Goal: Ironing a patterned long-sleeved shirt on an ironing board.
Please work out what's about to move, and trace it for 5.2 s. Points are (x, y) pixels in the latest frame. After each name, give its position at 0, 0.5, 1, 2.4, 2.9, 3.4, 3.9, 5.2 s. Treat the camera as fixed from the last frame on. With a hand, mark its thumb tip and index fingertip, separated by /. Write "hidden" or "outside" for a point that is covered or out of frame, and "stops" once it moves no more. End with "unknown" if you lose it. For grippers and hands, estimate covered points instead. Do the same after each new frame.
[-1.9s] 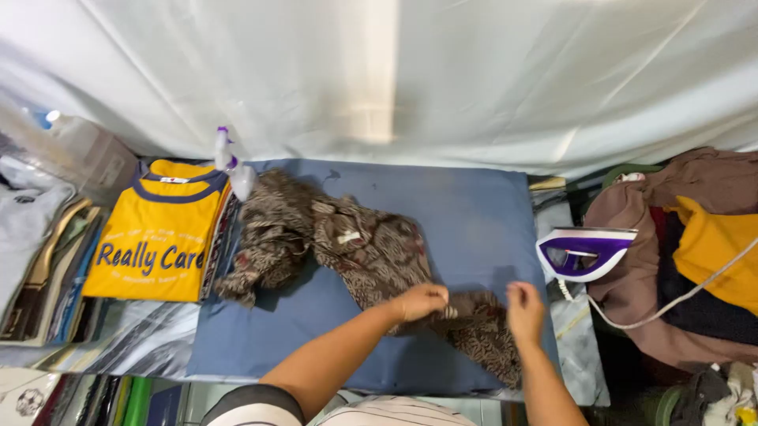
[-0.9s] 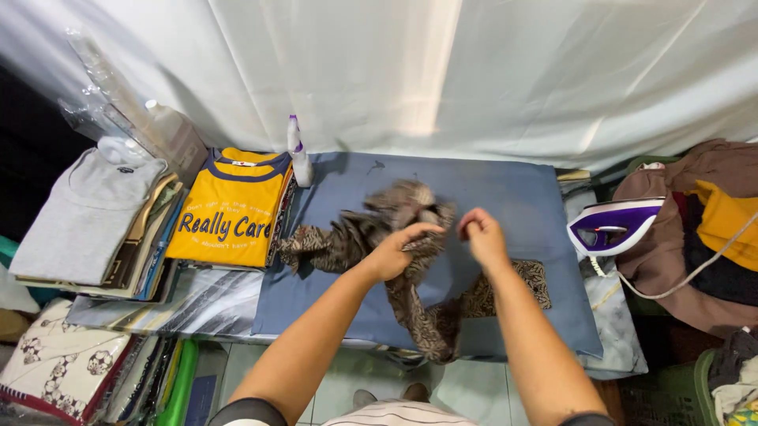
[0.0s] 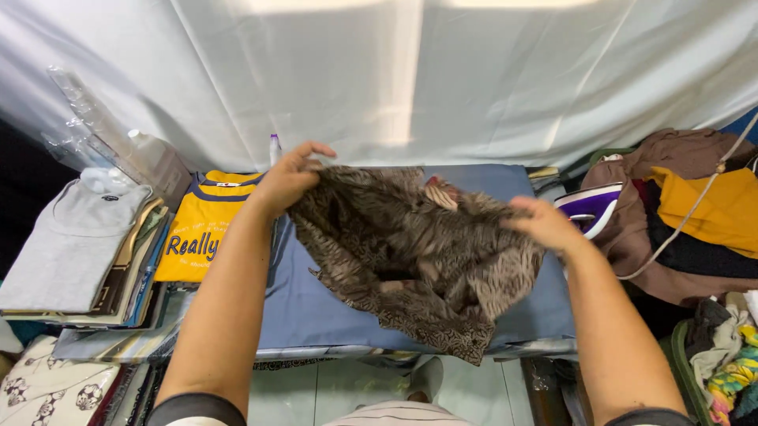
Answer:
brown patterned long-sleeved shirt: (415, 254) (411, 251) (444, 239) (393, 209) (387, 196) (394, 221) (395, 216) (395, 256)
left hand: (318, 177)/(332, 151) (281, 178)/(291, 159) (278, 217)/(276, 188) (317, 245)/(290, 210) (215, 191)/(213, 182) (333, 239)/(331, 242) (330, 254)/(333, 252) (296, 312)/(286, 312)
right hand: (502, 225)/(496, 211) (510, 246)/(508, 218) (617, 198)/(608, 182) (478, 213)/(500, 193) (534, 139)/(559, 119) (461, 208)/(458, 210) (465, 222)/(458, 224) (499, 287)/(504, 289)

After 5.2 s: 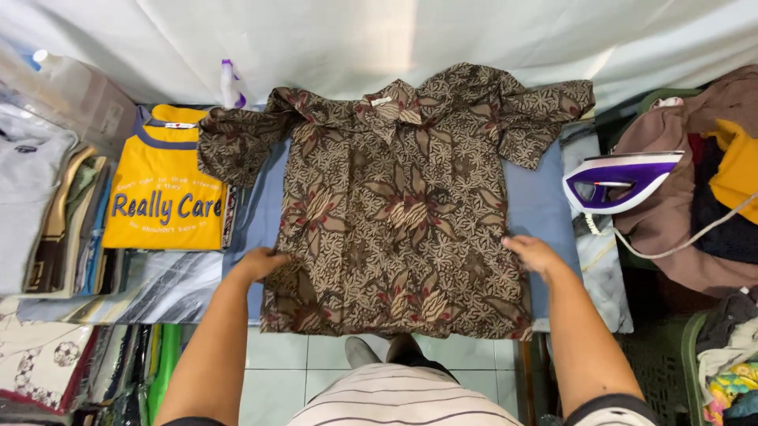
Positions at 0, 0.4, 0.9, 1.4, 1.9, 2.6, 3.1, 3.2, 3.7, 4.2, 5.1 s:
brown patterned long-sleeved shirt: (394, 207) (390, 207) (388, 210) (389, 183) (395, 179) (401, 177) (401, 181) (402, 183) (403, 186) (396, 181) (395, 182)
left hand: (289, 263)/(279, 262) (288, 184)/(273, 184) (276, 143)/(267, 144) (289, 164)/(265, 154) (287, 255)/(282, 248) (414, 266)/(424, 253) (410, 249)/(408, 245) (407, 248)/(406, 243) (390, 255)/(387, 250) (393, 246)/(390, 243) (434, 272)/(438, 263)
right hand: (502, 243)/(505, 243) (496, 163)/(492, 173) (491, 130)/(494, 133) (491, 142)/(506, 119) (511, 244)/(511, 243) (484, 275)/(491, 256) (500, 271)/(499, 255) (512, 268)/(511, 250) (494, 276)/(506, 243) (491, 274)/(507, 252) (481, 259)/(491, 240)

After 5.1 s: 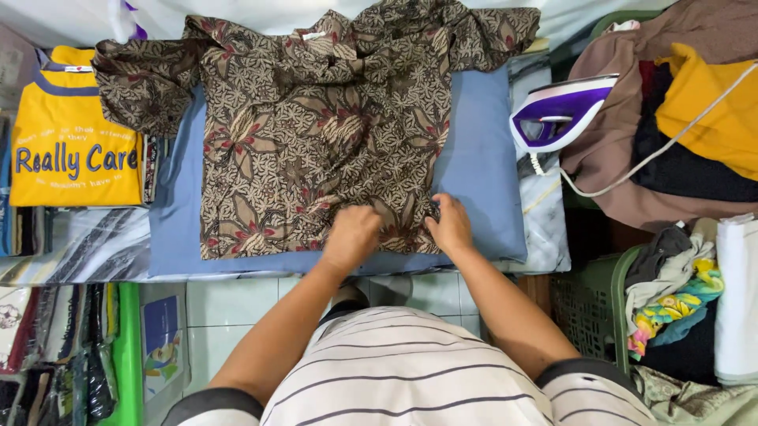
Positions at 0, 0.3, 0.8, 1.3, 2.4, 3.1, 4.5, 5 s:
brown patterned long-sleeved shirt: (326, 136) (328, 133) (326, 128) (325, 131) (319, 128) (322, 128) (339, 41) (335, 79)
left hand: (371, 235)/(375, 226) (428, 249)/(420, 221) (416, 229)/(415, 218) (405, 183)/(396, 177) (407, 183)/(408, 177) (331, 218)/(337, 209) (281, 38)/(293, 34) (300, 130)/(307, 121)
right hand: (427, 218)/(437, 198) (443, 211)/(452, 205) (454, 222)/(449, 217) (439, 210)/(437, 203) (417, 189)/(417, 167) (466, 170)/(467, 165) outside (469, 106)/(468, 101)

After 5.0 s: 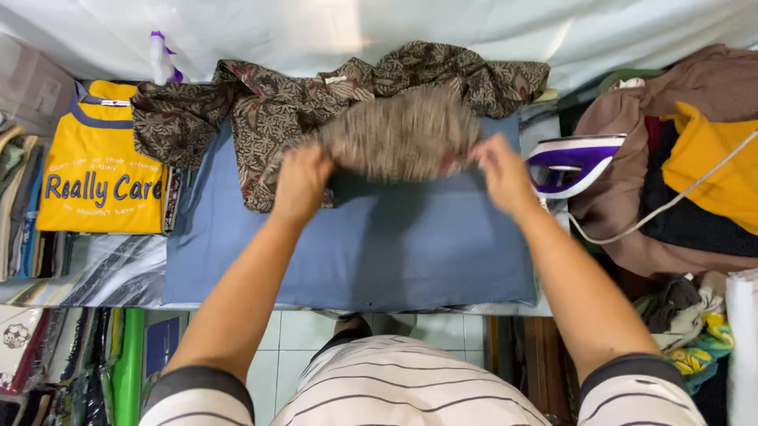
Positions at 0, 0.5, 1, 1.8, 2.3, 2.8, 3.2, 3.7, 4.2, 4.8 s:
brown patterned long-sleeved shirt: (355, 128) (355, 166) (342, 164) (334, 173) (343, 179) (347, 180) (364, 179) (352, 172) (349, 168) (339, 161)
left hand: (319, 172)/(326, 164) (342, 273)/(346, 264) (244, 209)/(218, 220) (221, 230)/(221, 224) (221, 236)/(222, 235) (237, 175)/(223, 166) (267, 114)/(242, 111) (223, 80)/(225, 84) (212, 77)/(207, 80) (336, 185)/(347, 158)
right hand: (483, 159)/(483, 155) (460, 284)/(455, 278) (410, 267)/(404, 245) (407, 282)/(405, 251) (439, 279)/(434, 272) (458, 177)/(455, 176) (477, 95)/(479, 100) (485, 90)/(493, 93) (473, 94)/(474, 92) (446, 146)/(452, 157)

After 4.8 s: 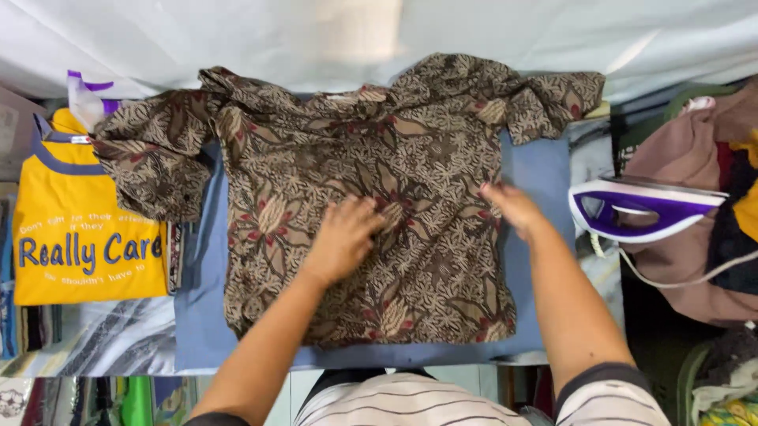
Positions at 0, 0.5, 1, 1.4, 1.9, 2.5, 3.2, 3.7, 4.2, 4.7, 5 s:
brown patterned long-sleeved shirt: (365, 211) (369, 222) (373, 222) (368, 218) (363, 210) (365, 205) (362, 208) (369, 198) (374, 208) (391, 219) (388, 215)
left hand: (367, 244)/(380, 215) (420, 352)/(422, 326) (411, 292)/(401, 259) (388, 243)/(368, 235) (381, 201)/(357, 196) (370, 165)/(360, 163) (406, 174)/(412, 169) (454, 224)/(444, 186) (441, 232)/(437, 197) (523, 335)/(530, 295) (456, 310)/(447, 273)
right hand: (483, 188)/(485, 194) (489, 305)/(488, 299) (458, 313)/(466, 277) (455, 309)/(467, 273) (476, 267)/(475, 250) (485, 139)/(493, 134) (476, 142)/(488, 138) (503, 174)/(513, 168) (484, 270)/(498, 237) (611, 225)/(646, 219) (622, 211)/(632, 208)

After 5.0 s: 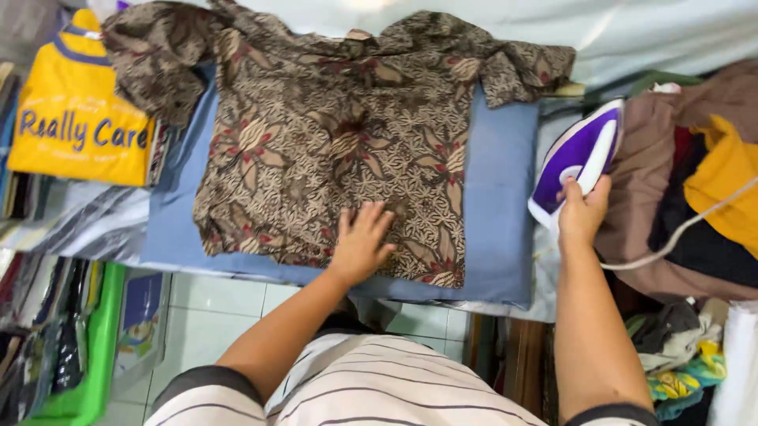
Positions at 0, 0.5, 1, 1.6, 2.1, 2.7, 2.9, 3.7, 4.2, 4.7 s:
brown patterned long-sleeved shirt: (341, 148) (331, 146) (328, 149) (316, 153) (317, 155) (323, 158) (325, 161) (323, 161) (323, 168) (323, 173)
purple and white iron: (577, 163) (427, 245) (395, 218) (393, 201) (376, 244) (386, 242) (427, 240) (455, 246) stops
left hand: (394, 252)/(391, 215) (214, 221)/(170, 220) (194, 221)/(182, 224) (318, 230)/(301, 230) (305, 234)/(299, 234) (316, 243)/(314, 250) (307, 253)/(303, 256) (313, 260)/(317, 253) (309, 277)/(311, 272) (309, 285)/(310, 279)
right hand: (568, 179)/(579, 178) (432, 230)/(452, 229) (401, 207)/(414, 191) (397, 184)/(418, 174) (378, 230)/(399, 221) (390, 225)/(410, 213) (429, 221)/(450, 212) (371, 273)/(373, 259) (399, 286)/(392, 279) (400, 299)/(392, 290)

